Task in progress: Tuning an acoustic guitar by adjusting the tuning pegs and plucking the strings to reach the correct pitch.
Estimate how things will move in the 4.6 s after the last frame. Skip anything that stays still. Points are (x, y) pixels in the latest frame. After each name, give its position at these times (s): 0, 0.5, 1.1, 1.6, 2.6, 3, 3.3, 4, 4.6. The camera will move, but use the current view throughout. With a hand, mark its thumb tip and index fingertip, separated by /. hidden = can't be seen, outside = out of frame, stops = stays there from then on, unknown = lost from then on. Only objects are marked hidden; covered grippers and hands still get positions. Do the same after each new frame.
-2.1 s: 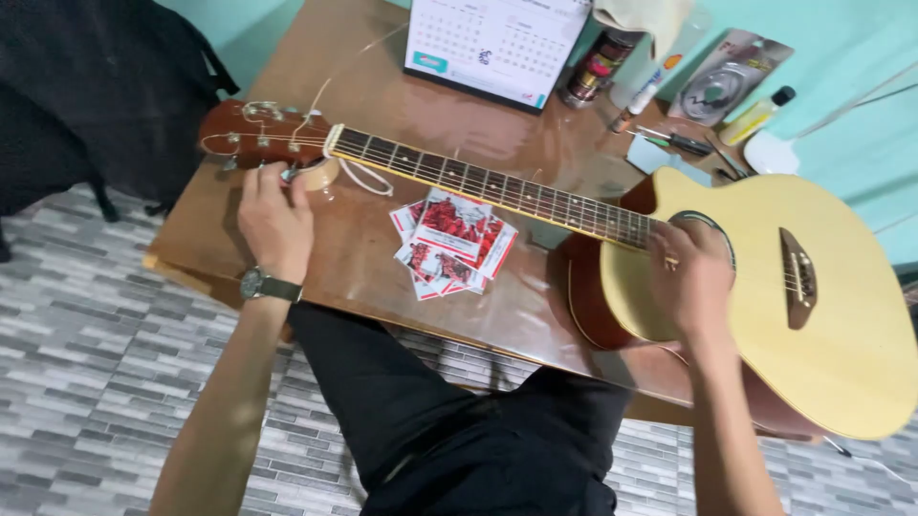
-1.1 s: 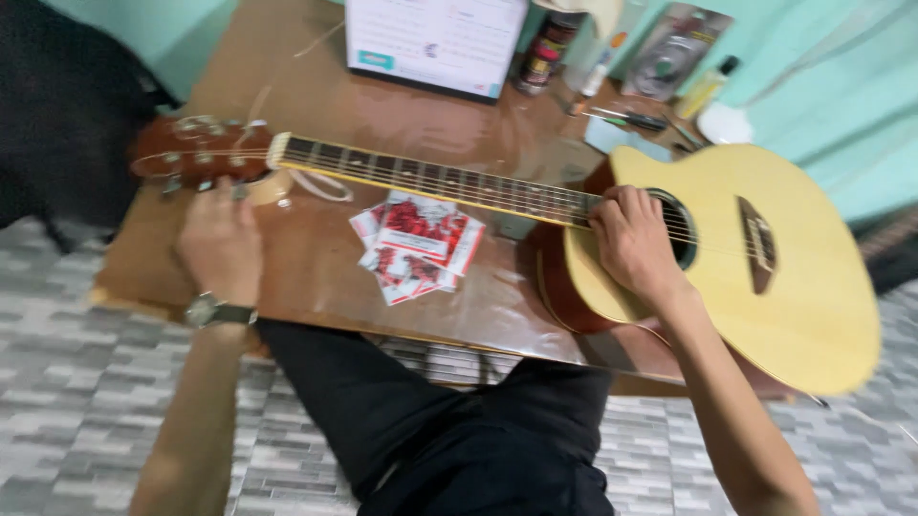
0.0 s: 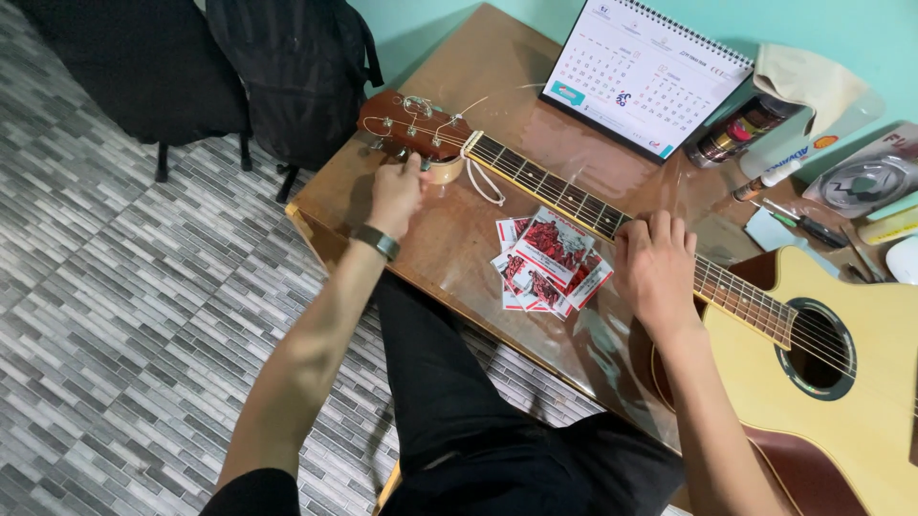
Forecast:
left hand: (417, 156)/(429, 180) (435, 166)/(418, 164) (437, 168)/(422, 162) (423, 157)/(422, 181) (433, 169)/(419, 163) (431, 169)/(425, 181) (431, 171)/(418, 167) (426, 174)/(413, 158) (428, 163)/(419, 184)
right hand: (621, 245)/(628, 240) (620, 247)/(629, 242) (619, 247)/(628, 243) (601, 236)/(620, 214) (562, 215)/(584, 180) (562, 216)/(584, 180) (561, 214)/(583, 181) (571, 205)/(584, 194) (570, 201)/(579, 197)

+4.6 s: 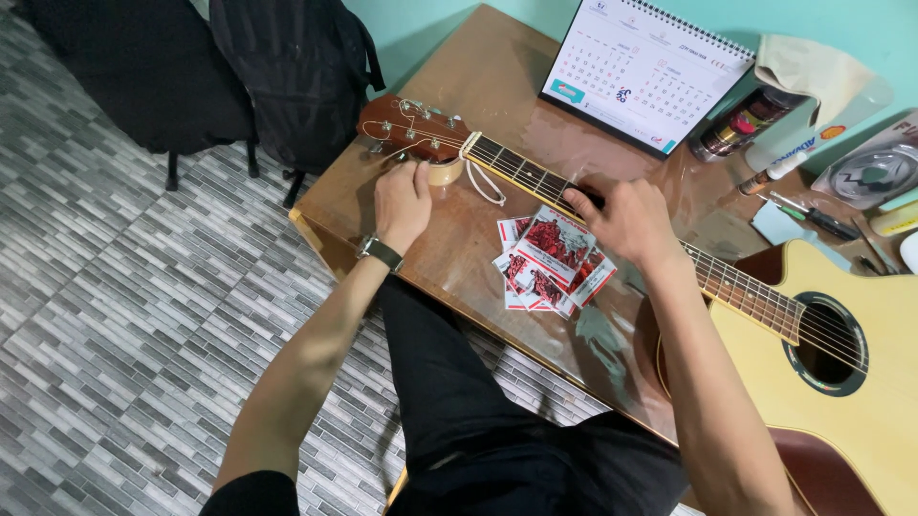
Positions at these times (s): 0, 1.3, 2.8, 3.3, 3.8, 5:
guitar string end: (400, 151) (390, 133) (402, 140) (408, 148) (413, 142) (406, 131)
left hand: (428, 162)/(420, 184) (386, 134)/(396, 131) (400, 143)/(398, 144) (387, 148)/(390, 152) (412, 140)/(406, 137) (420, 141)/(418, 138)
right hand: (571, 197)/(580, 193) (517, 151)/(505, 131) (420, 138)/(420, 135) (437, 147)/(432, 143) (424, 153)/(420, 147) (421, 125)/(421, 124)

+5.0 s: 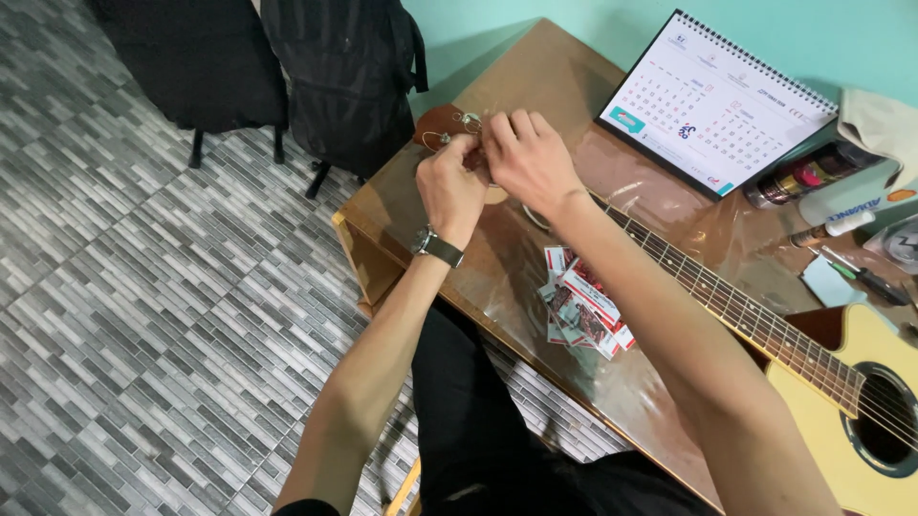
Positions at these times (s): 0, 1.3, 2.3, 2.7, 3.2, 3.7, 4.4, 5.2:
left hand: (483, 153)/(483, 149) (466, 139)/(473, 131) (475, 150)/(486, 143) (483, 157)/(494, 147) (483, 151)/(490, 146) (471, 139)/(475, 114) (473, 148)/(479, 140) (473, 142)/(480, 137)
right hand: (491, 138)/(491, 136) (498, 136)/(492, 129) (493, 149)/(488, 138) (492, 145)/(492, 137) (497, 157)/(495, 154) (529, 154)/(530, 154) (496, 141)/(488, 124) (494, 148)/(485, 152)

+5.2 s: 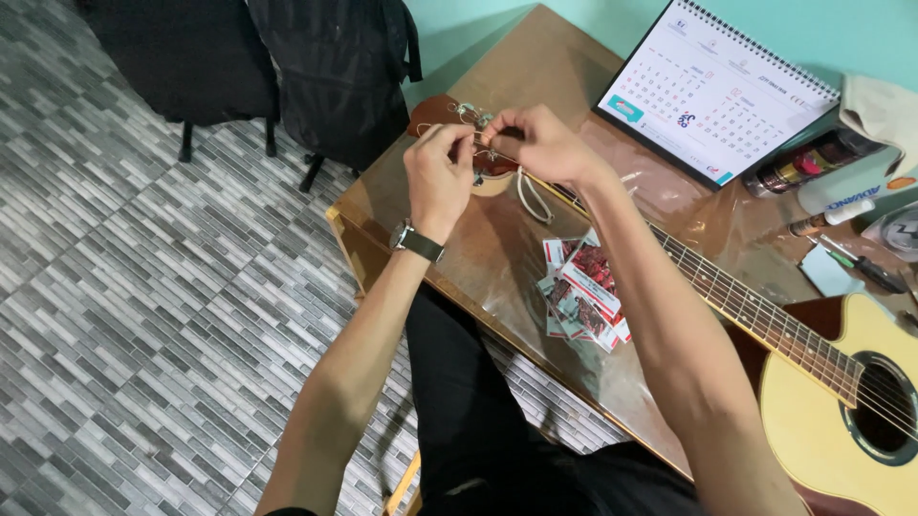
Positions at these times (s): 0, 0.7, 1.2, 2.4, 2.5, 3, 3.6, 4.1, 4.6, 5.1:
acoustic guitar: (823, 363) (823, 363) (823, 363) (823, 363) (823, 363) (823, 363) (823, 363) (823, 363) (823, 363) (812, 341)
left hand: (467, 136)/(474, 131) (468, 138)/(474, 131) (464, 137)/(469, 131) (475, 129)/(478, 131) (474, 130)/(472, 130) (481, 134)/(478, 132) (468, 126)/(470, 124) (466, 132)/(470, 124) (468, 120)/(464, 117) (583, 198)/(577, 203)
right hand: (489, 142)/(480, 146) (493, 137)/(485, 126) (481, 154)/(471, 135) (485, 137)/(480, 128) (488, 140)/(492, 127) (486, 134)/(487, 129) (491, 149)/(487, 128) (486, 138)/(478, 135) (519, 154)/(515, 143) (791, 348)/(797, 317)

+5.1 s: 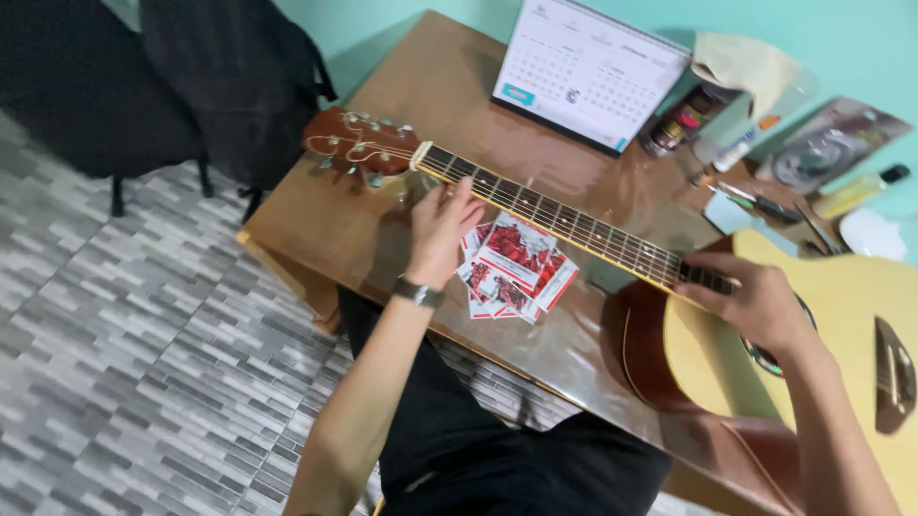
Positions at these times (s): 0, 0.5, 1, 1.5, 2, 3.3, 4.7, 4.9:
acoustic guitar: (703, 281) (728, 281) (722, 287) stops
metal tuning peg: (374, 181) (374, 181) (374, 181) (374, 181) hidden hidden (385, 162) (385, 164)
metal tuning peg: (350, 172) (350, 172) (350, 172) (359, 158) stops
left hand: (468, 184)/(470, 189) (474, 163)/(466, 160) (459, 158)/(456, 158) (380, 171)/(374, 164) (383, 171)/(379, 174) (389, 157)/(373, 173) (378, 153)/(377, 177) (383, 158)/(381, 176)
right hand: (681, 290)/(685, 261) (711, 286)/(716, 262) (704, 295)/(708, 265) (719, 276)/(714, 273) (717, 282)/(712, 275) (702, 286)/(715, 266) (585, 266)/(639, 254) (526, 246)/(568, 218)

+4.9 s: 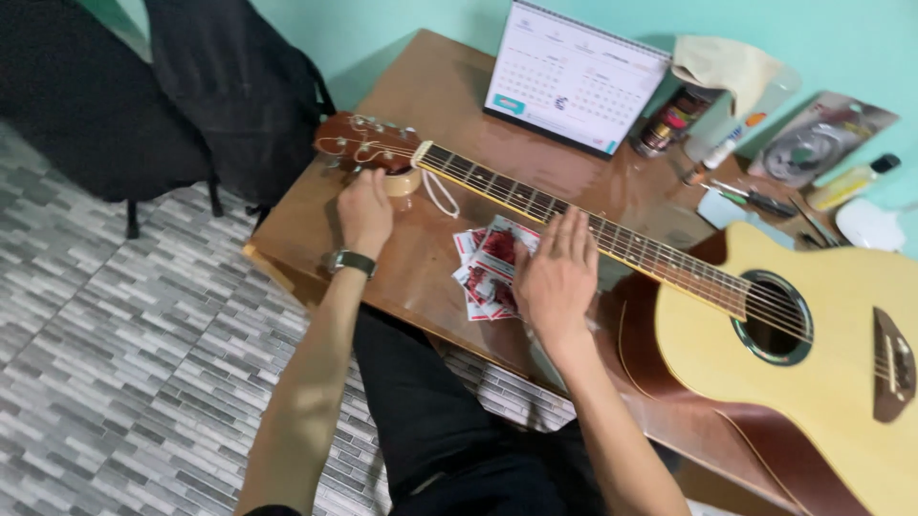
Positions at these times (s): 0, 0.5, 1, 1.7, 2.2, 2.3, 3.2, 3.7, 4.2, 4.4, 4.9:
left hand: (379, 169)/(379, 187) (374, 166)/(382, 187) (376, 166)/(389, 191) (372, 167)/(394, 189) (387, 179)/(376, 176) (389, 178)/(376, 175) (380, 167)/(389, 189) (376, 168)/(395, 189) (367, 173)/(351, 174) stops
right hand: (519, 246)/(558, 217) (439, 204)/(438, 166) (577, 227)/(599, 220) (539, 212)/(548, 194) (547, 211)/(553, 203) (548, 214)/(555, 202) (534, 208)/(545, 195) (529, 208)/(542, 194) (543, 205)/(554, 205) (541, 204)/(549, 201) (541, 206)/(545, 199)

